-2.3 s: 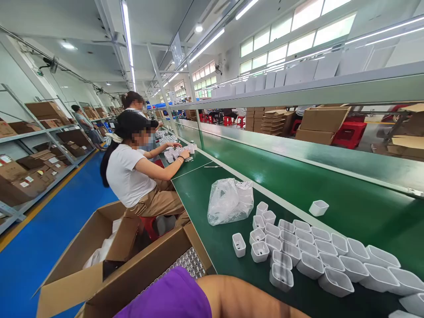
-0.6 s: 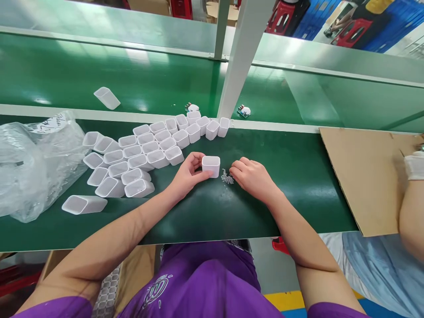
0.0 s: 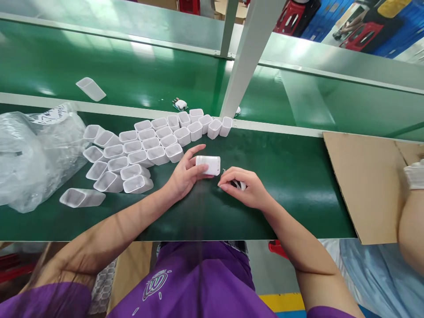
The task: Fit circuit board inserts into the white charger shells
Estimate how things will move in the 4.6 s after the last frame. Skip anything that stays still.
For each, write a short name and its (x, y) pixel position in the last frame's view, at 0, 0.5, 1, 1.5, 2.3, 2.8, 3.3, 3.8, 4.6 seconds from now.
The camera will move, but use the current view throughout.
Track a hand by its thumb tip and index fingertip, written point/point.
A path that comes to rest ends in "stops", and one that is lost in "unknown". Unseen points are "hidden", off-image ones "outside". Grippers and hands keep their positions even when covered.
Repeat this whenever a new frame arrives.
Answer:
white charger shell: (208, 165) (220, 178) (218, 174) (220, 179) (216, 181) (218, 183) (219, 183) (217, 181) (211, 183)
round white and black pressing tool: (239, 185) (248, 178) (242, 181) (247, 179) (246, 186) (248, 188) (248, 188) (243, 186) (235, 183)
left hand: (210, 165)/(205, 147) (221, 186)/(219, 171) (219, 183)/(220, 157) (222, 189)/(224, 163) (223, 192)/(226, 167) (224, 195)/(229, 168) (224, 197)/(228, 167) (223, 194)/(226, 167) (214, 178)/(221, 167)
right hand: (220, 185)/(219, 188) (231, 171)/(229, 175) (227, 175)/(224, 177) (233, 170)/(227, 174) (228, 175)/(226, 178) (230, 177)/(227, 180) (232, 176)/(229, 179) (227, 179)/(222, 179) (219, 179)/(216, 176)

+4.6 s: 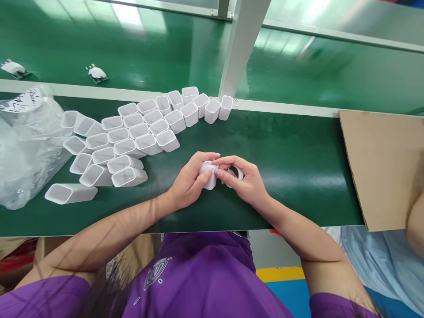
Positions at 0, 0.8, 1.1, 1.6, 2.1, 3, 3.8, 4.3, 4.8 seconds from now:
white charger shell: (209, 174) (205, 175) (209, 172) (204, 165) (201, 169) (209, 175) (207, 191) (209, 170) (205, 169)
round white and black pressing tool: (235, 174) (233, 180) (237, 172) (238, 167) (235, 167) (231, 179) (233, 187) (237, 173) (229, 170)
left hand: (211, 169)/(219, 156) (211, 176)/(222, 163) (215, 173)/(220, 155) (216, 172)/(206, 156) (213, 175)/(204, 157) (218, 181)/(215, 171) (217, 190)/(219, 182) (218, 167)/(218, 155) (208, 152)/(212, 158)
right hand: (216, 170)/(214, 166) (215, 177)/(212, 177) (218, 169)/(218, 164) (237, 177)/(225, 150) (226, 159)/(229, 161) (229, 171)/(222, 169) (231, 188)/(225, 179) (231, 165)/(226, 166) (220, 169)/(214, 162)

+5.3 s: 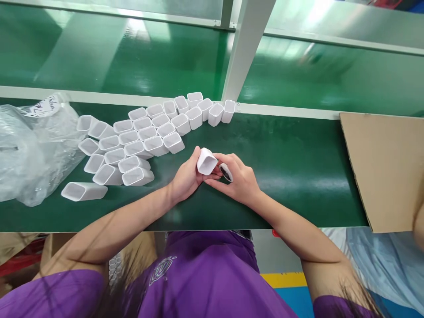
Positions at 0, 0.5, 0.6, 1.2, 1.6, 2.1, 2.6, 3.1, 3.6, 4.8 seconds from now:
white charger shell: (207, 162) (243, 132) (254, 111) (238, 97) (214, 77) stops
white charger shell: (229, 111) (229, 111) (229, 111) (229, 111) (223, 138) (204, 148) (208, 152) (212, 163) (217, 173) (215, 169)
round white and black pressing tool: (227, 172) (255, 143) (264, 121) (255, 106) (250, 140) (250, 148) (249, 155) (248, 161) (243, 163) (246, 163)
left hand: (202, 142)/(216, 162) (206, 148)/(219, 157) (208, 147)/(219, 158) (214, 147)/(221, 160) (216, 162)/(209, 133) (210, 154)/(203, 142) (213, 153)/(203, 145) (219, 170)/(218, 158) (224, 179)/(226, 162) (217, 171)/(221, 156)
right hand: (207, 178)/(211, 157) (237, 139)/(245, 123) (245, 118)/(252, 106) (242, 102)/(238, 95) (227, 137)/(233, 140) (247, 160)/(241, 163) (247, 165)/(247, 172) (237, 161)/(236, 165) (230, 158)/(228, 163) (229, 159)/(229, 165)

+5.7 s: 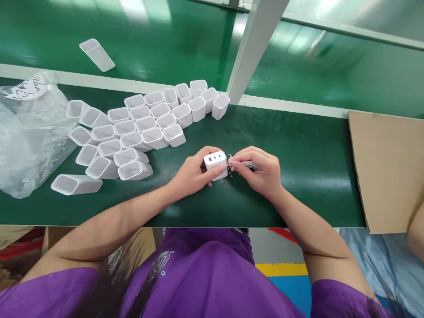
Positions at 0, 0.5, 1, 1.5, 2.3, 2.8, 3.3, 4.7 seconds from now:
white charger shell: (216, 164) (218, 162) (219, 163) (215, 165) (216, 163) (213, 172) (212, 173) (218, 174)
round white and black pressing tool: (248, 164) (248, 166) (250, 170) (248, 169) (245, 166) (240, 173) (240, 175) (234, 172)
left hand: (226, 167)/(222, 157) (223, 168)/(228, 152) (230, 176)/(226, 158) (229, 177)/(219, 158) (218, 163)/(223, 149) (223, 167)/(219, 164) (222, 171)/(218, 166) (225, 179)/(222, 167)
right hand: (230, 161)/(230, 166) (234, 159)/(229, 164) (236, 160)/(229, 165) (232, 163)/(223, 163) (227, 161)/(225, 162) (222, 167)/(219, 164) (222, 169)/(219, 168) (239, 159)/(227, 158)

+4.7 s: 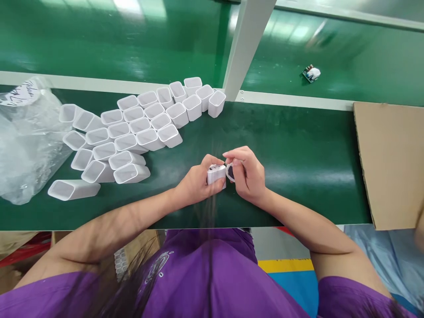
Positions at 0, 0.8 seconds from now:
right hand: (236, 159)/(224, 158) (231, 170)/(213, 169)

